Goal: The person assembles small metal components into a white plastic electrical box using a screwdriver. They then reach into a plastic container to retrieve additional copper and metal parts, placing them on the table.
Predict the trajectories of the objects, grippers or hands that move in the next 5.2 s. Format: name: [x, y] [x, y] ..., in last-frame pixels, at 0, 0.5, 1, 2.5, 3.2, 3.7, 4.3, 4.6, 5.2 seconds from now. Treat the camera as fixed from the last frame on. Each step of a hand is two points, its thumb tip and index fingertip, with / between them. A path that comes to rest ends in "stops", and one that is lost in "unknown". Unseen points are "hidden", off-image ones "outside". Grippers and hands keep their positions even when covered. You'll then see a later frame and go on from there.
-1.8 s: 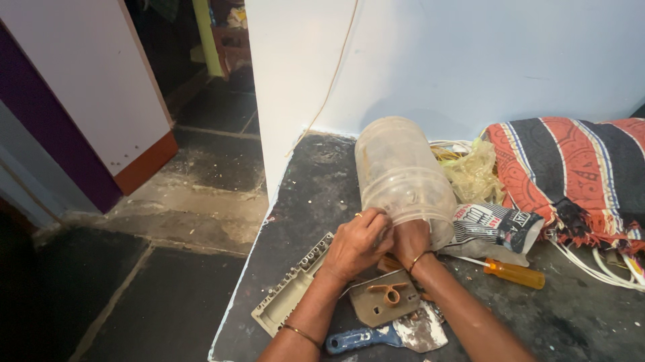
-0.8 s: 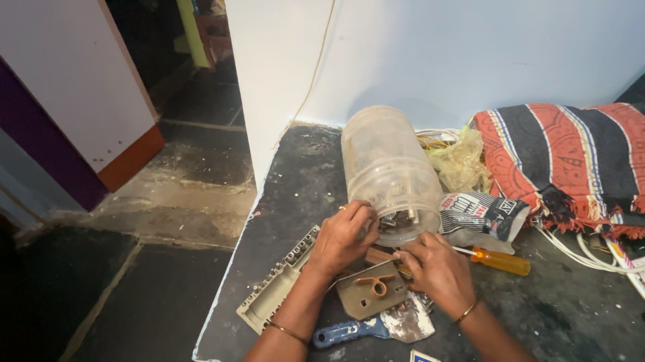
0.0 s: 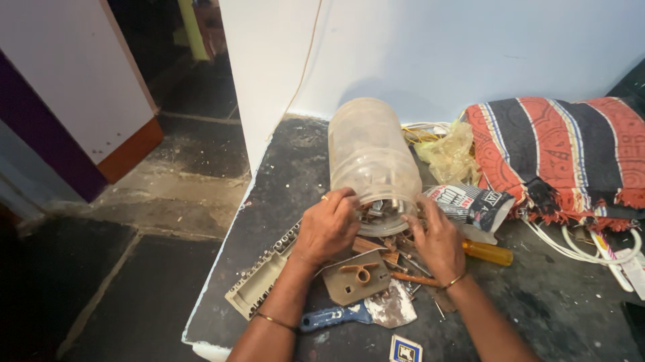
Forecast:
dark ribbed metal terminal piece: hidden hidden hidden hidden hidden [357, 245] [343, 253] stops
right hand: [406, 216]/[420, 197] [409, 218]/[417, 202] [403, 223]/[406, 217] [367, 216]/[365, 209] [372, 238]/[368, 231] [365, 250]/[361, 240] [375, 237]/[367, 222] [382, 234]/[367, 214] [384, 237]/[367, 216]

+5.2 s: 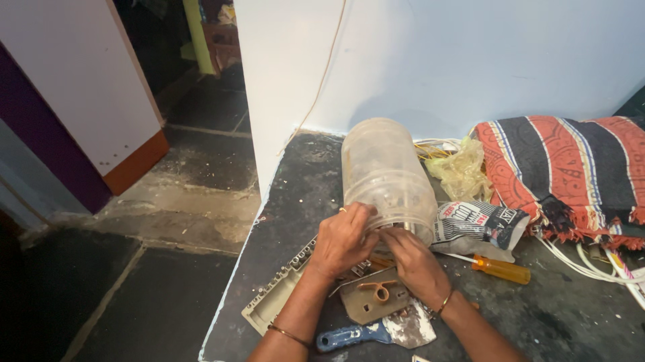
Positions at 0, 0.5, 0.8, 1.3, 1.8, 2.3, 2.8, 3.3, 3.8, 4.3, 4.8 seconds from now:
left hand: [375, 233]/[374, 212] [373, 229]/[374, 214] [373, 230]/[374, 215] [374, 232]/[374, 214] [376, 232]/[372, 214] [378, 234]/[371, 213] [372, 233]/[369, 211] [375, 234]/[368, 218] [372, 234]/[365, 222] stops
right hand: [399, 252]/[382, 230] [394, 253]/[379, 237] [383, 258]/[382, 243] [379, 260]/[382, 235] [393, 245]/[388, 235] [387, 264]/[380, 259] [417, 240]/[409, 220] [402, 244]/[395, 220] [389, 236]/[383, 223] [374, 227]/[381, 221] [386, 243]/[381, 227]

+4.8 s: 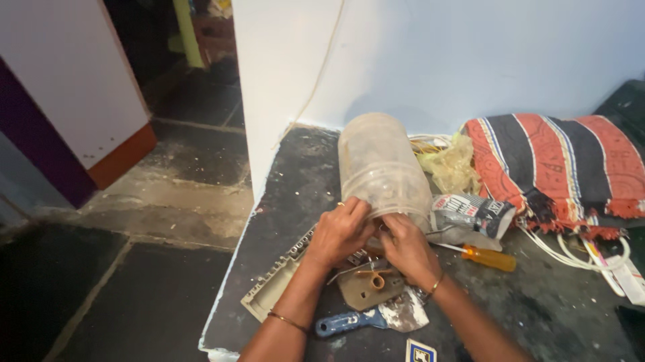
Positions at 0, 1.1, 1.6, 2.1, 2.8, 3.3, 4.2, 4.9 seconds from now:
left hand: [370, 224]/[364, 213] [368, 222]/[363, 214] [370, 223]/[363, 214] [370, 224]/[364, 214] [368, 222]/[363, 213] [366, 222]/[363, 208] [358, 216]/[355, 203] [360, 216]/[357, 204]
right hand: [384, 234]/[378, 218] [388, 271]/[379, 257] [407, 234]/[397, 226] [413, 235]/[401, 212] [403, 248]/[391, 238] [398, 245]/[388, 229] [400, 239]/[387, 214] [371, 217]/[371, 213]

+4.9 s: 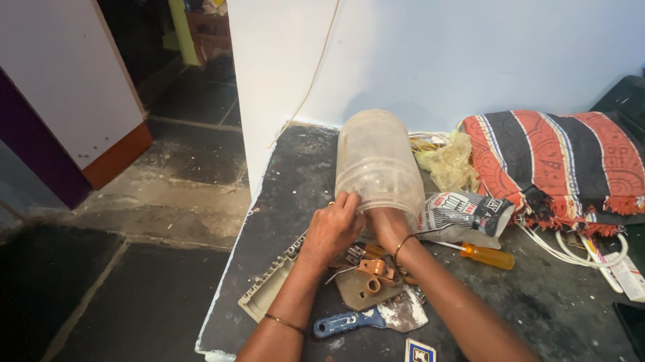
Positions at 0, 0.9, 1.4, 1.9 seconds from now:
white round plastic fitting: hidden [408, 260] [411, 278] [411, 278]
right hand: [369, 215]/[369, 211] [413, 261]/[411, 247] [426, 239]/[428, 239] [403, 231]/[415, 230]

